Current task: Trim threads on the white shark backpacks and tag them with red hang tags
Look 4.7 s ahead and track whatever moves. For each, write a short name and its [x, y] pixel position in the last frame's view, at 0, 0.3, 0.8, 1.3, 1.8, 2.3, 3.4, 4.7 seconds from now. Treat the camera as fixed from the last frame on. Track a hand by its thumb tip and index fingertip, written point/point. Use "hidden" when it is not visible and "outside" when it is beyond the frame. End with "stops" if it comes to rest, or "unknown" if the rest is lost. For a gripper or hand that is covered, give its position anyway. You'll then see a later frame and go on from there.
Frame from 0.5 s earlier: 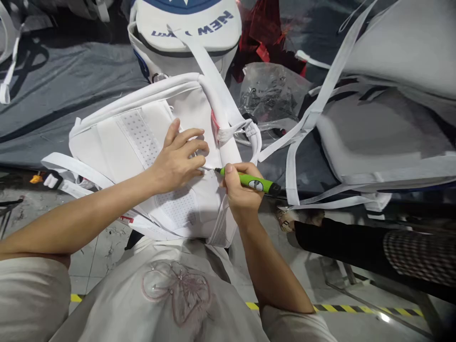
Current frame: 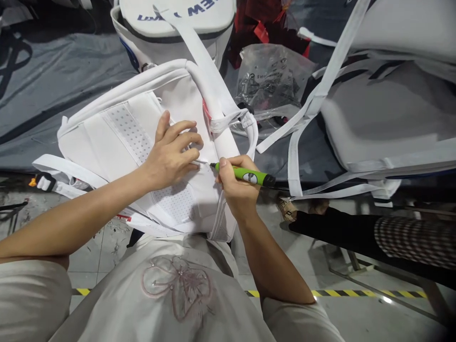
green thread-trimming pen: [244, 175] [248, 171] [245, 172] [246, 172] [244, 225] [228, 215] [216, 150] [208, 173]
white shark backpack: [153, 152] [153, 148] [154, 149] [161, 158] [172, 200] [203, 218] [199, 197] [194, 195]
left hand: [200, 165]/[198, 159] [203, 165]/[198, 157] [203, 167]/[191, 160] [196, 162]/[193, 161] [196, 190]/[186, 186] [194, 147]/[223, 117] [191, 149]/[205, 104] [185, 146]/[199, 108]
right hand: [222, 157]/[223, 169] [223, 154]/[225, 167] [224, 154]/[225, 167] [221, 155]/[223, 167] [212, 203]/[221, 175] [205, 195]/[197, 186] [207, 150]/[212, 125] [200, 174]/[194, 169]

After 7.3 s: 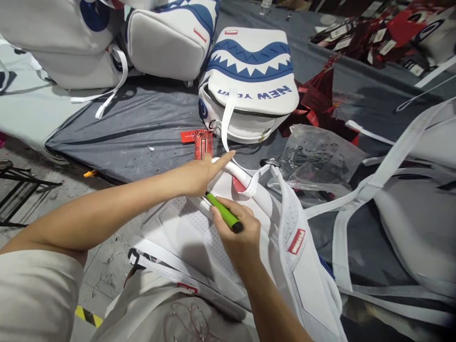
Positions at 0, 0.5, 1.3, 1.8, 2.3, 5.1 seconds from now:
green thread-trimming pen: [224, 212] [219, 209] [308, 184] [330, 194] [280, 229] hidden
white shark backpack: [239, 252] [235, 250] [242, 246] [235, 246] [224, 260] hidden
small dark card: hidden hidden hidden [315, 196] [245, 210] hidden
left hand: [201, 184]/[234, 152] [201, 184]/[230, 152] [200, 186]/[227, 153] [201, 182]/[225, 154] [202, 189]/[229, 145] [271, 128]/[269, 96]
right hand: [216, 209]/[216, 201] [210, 207]/[210, 201] [294, 186]/[302, 186] [321, 196]/[321, 194] [274, 222]/[255, 212] unknown

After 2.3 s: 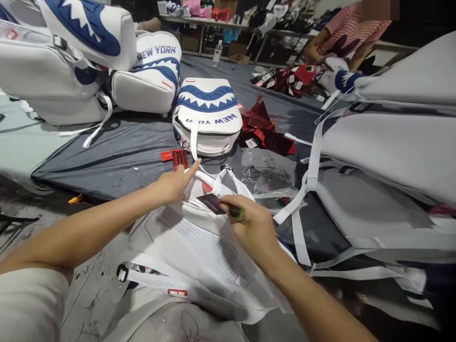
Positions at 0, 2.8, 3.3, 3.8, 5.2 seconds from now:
green thread-trimming pen: [235, 212] hidden [291, 206] [203, 224] [239, 190]
white shark backpack: [207, 116] [211, 115] [201, 77] [188, 230] [200, 215]
left hand: [183, 196]/[198, 160] [231, 145]/[225, 123] [178, 17]/[177, 39] unknown

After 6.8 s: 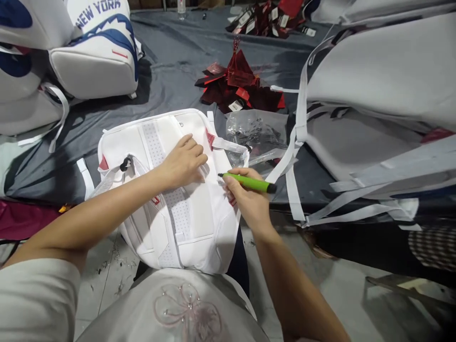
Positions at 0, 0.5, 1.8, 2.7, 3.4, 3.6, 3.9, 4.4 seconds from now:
green thread-trimming pen: [248, 182] [229, 179] [222, 175] [204, 226] [205, 195] stops
white shark backpack: [171, 190] [162, 184] [181, 200] [199, 235] [196, 221] [196, 217] [195, 216] [194, 214]
left hand: [204, 176]/[201, 165] [203, 174]/[196, 174] [196, 170]/[193, 161] [170, 190]/[178, 149] [181, 179]/[188, 147] [179, 178]/[183, 144] stops
right hand: [224, 175]/[227, 174] [213, 169]/[216, 177] [206, 168]/[210, 175] [186, 216]/[178, 208] [195, 200]/[190, 191] [196, 196]/[190, 191] [199, 196]/[192, 190] [196, 194]/[193, 193]

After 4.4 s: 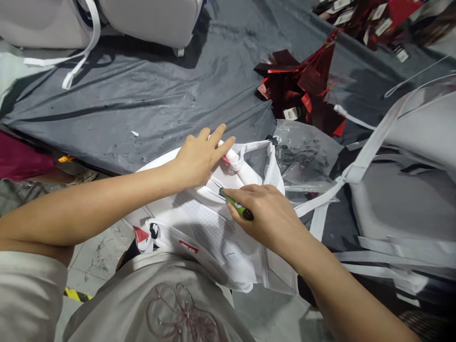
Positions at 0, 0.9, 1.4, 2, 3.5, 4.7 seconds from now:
green thread-trimming pen: [237, 204] [216, 197] [218, 199] [206, 195] [329, 232] hidden
white shark backpack: [215, 220] [214, 221] [229, 226] [229, 224] [196, 210] [210, 214]
clear plastic bag of dark cards: [306, 158] [306, 158] [306, 158] [306, 158] [306, 158] [268, 145]
left hand: [210, 173]/[232, 139] [188, 180]/[224, 133] [181, 170]/[219, 131] [183, 168]/[203, 122] [184, 162]/[198, 123] [184, 163]/[198, 123]
right hand: [227, 201]/[222, 197] [212, 199]/[204, 187] [211, 199]/[203, 185] [201, 192]/[195, 181] [308, 207]/[290, 194] [282, 172]/[282, 171]

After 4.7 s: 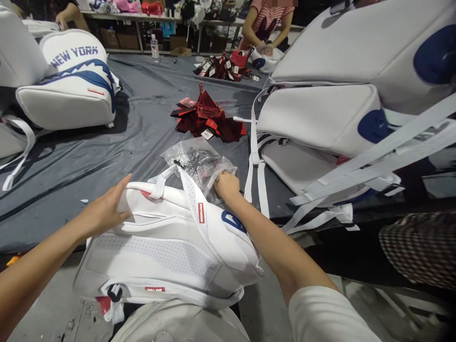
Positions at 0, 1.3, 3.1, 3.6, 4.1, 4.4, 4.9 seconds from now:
green thread-trimming pen: hidden [157, 214] outside [319, 100] [266, 156] [248, 174] [222, 177]
white shark backpack: [167, 242] [181, 246] hidden [239, 84] [240, 77] stops
clear plastic bag of dark cards: [198, 164] [201, 168] [201, 168] [201, 168] [201, 168] [201, 170] [212, 149]
left hand: [129, 210]/[129, 176] [114, 239]/[95, 214] unknown
right hand: [216, 179]/[218, 177] [152, 213]/[147, 214] outside unknown

